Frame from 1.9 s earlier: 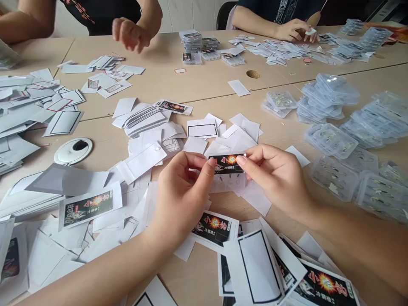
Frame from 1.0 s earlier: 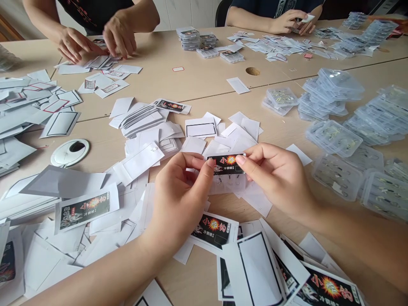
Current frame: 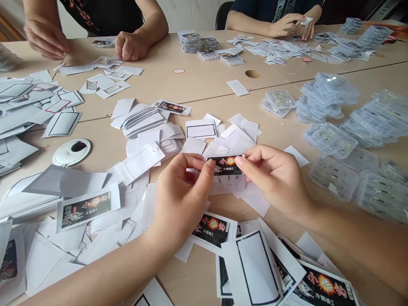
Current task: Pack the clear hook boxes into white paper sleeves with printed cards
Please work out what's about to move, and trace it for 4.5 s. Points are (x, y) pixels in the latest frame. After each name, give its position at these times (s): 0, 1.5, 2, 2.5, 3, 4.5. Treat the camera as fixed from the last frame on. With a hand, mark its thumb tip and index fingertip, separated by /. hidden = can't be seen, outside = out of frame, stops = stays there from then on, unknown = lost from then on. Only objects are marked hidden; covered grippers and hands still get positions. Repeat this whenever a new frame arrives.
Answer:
clear hook box: (226, 177) (226, 177) (226, 177) (235, 181) (240, 181) (196, 58)
black printed label: (225, 166) (224, 165) (227, 162) (236, 161) (241, 162) (195, 55)
left hand: (214, 162)/(209, 174) (212, 163)/(192, 162) (213, 160)/(221, 166) (220, 171)/(221, 157) (227, 183)/(221, 163) (170, 140)/(182, 147)
right hand: (238, 161)/(247, 174) (240, 161)/(266, 177) (246, 168)/(270, 187) (233, 179)/(223, 173) (235, 178)/(239, 186) (237, 221)/(227, 216)

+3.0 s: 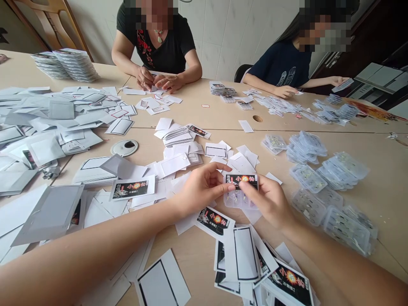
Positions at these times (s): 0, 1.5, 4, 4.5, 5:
clear hook box: (241, 192) (222, 102) stops
black printed label: (242, 182) (221, 100) stops
clear hook box: (348, 228) (348, 228) (348, 228) (348, 216) (260, 195)
printed label on white backing: (214, 222) (214, 222) (214, 222) (222, 225) (233, 229)
left hand: (236, 186)/(232, 174) (210, 152)/(214, 158) unknown
right hand: (241, 183)/(241, 192) (239, 209)/(231, 209) (351, 197)/(335, 183) (342, 228)/(350, 198) (281, 216)/(267, 175)

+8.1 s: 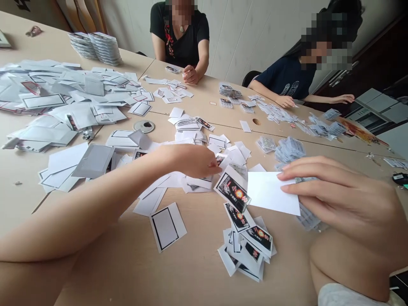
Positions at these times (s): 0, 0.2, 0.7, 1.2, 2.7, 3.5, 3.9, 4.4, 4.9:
black printed label: (233, 192) (248, 197) (250, 177) (251, 158) (242, 144) (236, 145) (233, 145) (235, 148) (238, 146)
white label backing with black outline: (234, 186) (248, 191) (250, 171) (250, 152) (242, 138) (233, 138) (231, 139) (227, 139) (233, 137)
white backing paper: (273, 192) (295, 196) (298, 176) (302, 159) hidden hidden hidden hidden hidden
printed label on white backing: (201, 180) (196, 174) (204, 170) (211, 165) stops
left hand: (221, 170)/(204, 177) (224, 159)/(205, 166) (253, 172)/(229, 177) (249, 152)/(229, 165) (244, 134)/(226, 149) (236, 132)/(235, 146) (230, 133)/(221, 146) (227, 135)/(224, 147) (239, 142)/(233, 146)
right hand: (303, 192)/(290, 198) (322, 194)/(312, 203) (316, 176)/(305, 179) (318, 166)/(312, 165) (243, 156)/(257, 152) (248, 154)/(250, 154) (248, 154)/(250, 152) (246, 153)/(250, 155) (244, 150)/(248, 144)

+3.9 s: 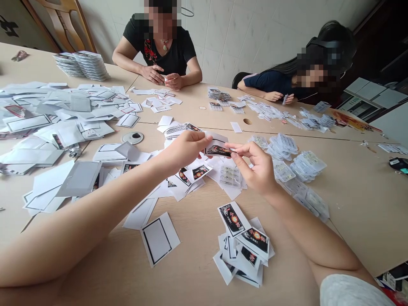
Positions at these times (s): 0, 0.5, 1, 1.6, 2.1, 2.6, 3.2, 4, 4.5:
black printed label: (219, 150) (221, 153) (224, 151) (231, 155) (231, 158) (232, 158) (238, 159) (245, 151) (256, 164)
white label backing with black outline: (217, 144) (213, 145) (218, 142) (225, 144) (218, 144) (216, 142) (218, 141) (199, 126) (220, 147)
left hand: (215, 139)/(207, 152) (212, 140)/(209, 153) (222, 147)/(218, 151) (228, 151)/(224, 160) (224, 148)/(226, 153) (220, 145)/(227, 148) (214, 141)/(222, 150) (196, 127)/(196, 130) (203, 146)/(201, 135)
right hand: (233, 158)/(235, 156) (231, 157)/(236, 158) (230, 153)/(234, 147) (224, 162)/(227, 164) (230, 163)/(237, 169) (233, 165)/(240, 171) (241, 168)/(253, 174) (248, 159)/(253, 162) (255, 167)/(251, 163)

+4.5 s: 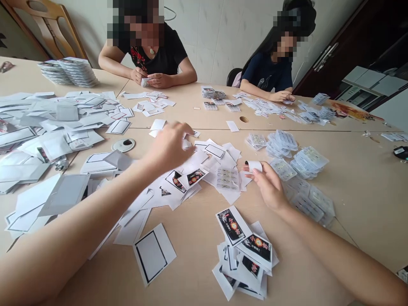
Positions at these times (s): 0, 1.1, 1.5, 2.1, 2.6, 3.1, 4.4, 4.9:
clear hook box: (228, 178) (232, 172) (225, 179) (231, 179) (239, 172) (231, 189) (235, 194) (235, 194)
black printed label: (254, 166) (264, 173) (262, 177) (262, 175) (264, 176) (266, 177) (248, 177) (245, 178)
left hand: (196, 150)/(194, 139) (231, 176)/(230, 163) (229, 195)/(234, 187) (235, 189)/(232, 176) (245, 188)/(244, 154) (228, 201)/(233, 180) (246, 179)/(242, 174) (248, 184)/(240, 176)
right hand: (253, 169)/(249, 165) (262, 177)/(260, 177) (261, 180)/(257, 179) (260, 179)/(259, 175) (262, 179)/(264, 175) (264, 177)/(260, 173) (250, 184)/(243, 182) (250, 181)/(248, 189)

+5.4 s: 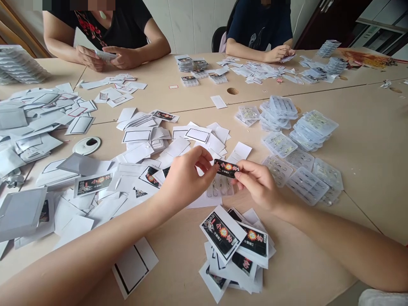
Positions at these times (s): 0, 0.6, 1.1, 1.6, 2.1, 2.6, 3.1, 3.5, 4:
black printed label: (226, 168) (225, 166) (225, 164) (220, 174) stops
left hand: (218, 167)/(211, 166) (216, 167)/(211, 176) (216, 166)/(210, 175) (210, 173)/(201, 182) (207, 176)/(200, 183) stops
right hand: (235, 173)/(238, 182) (229, 167)/(241, 179) (231, 164)/(234, 165) (227, 172)/(239, 182) stops

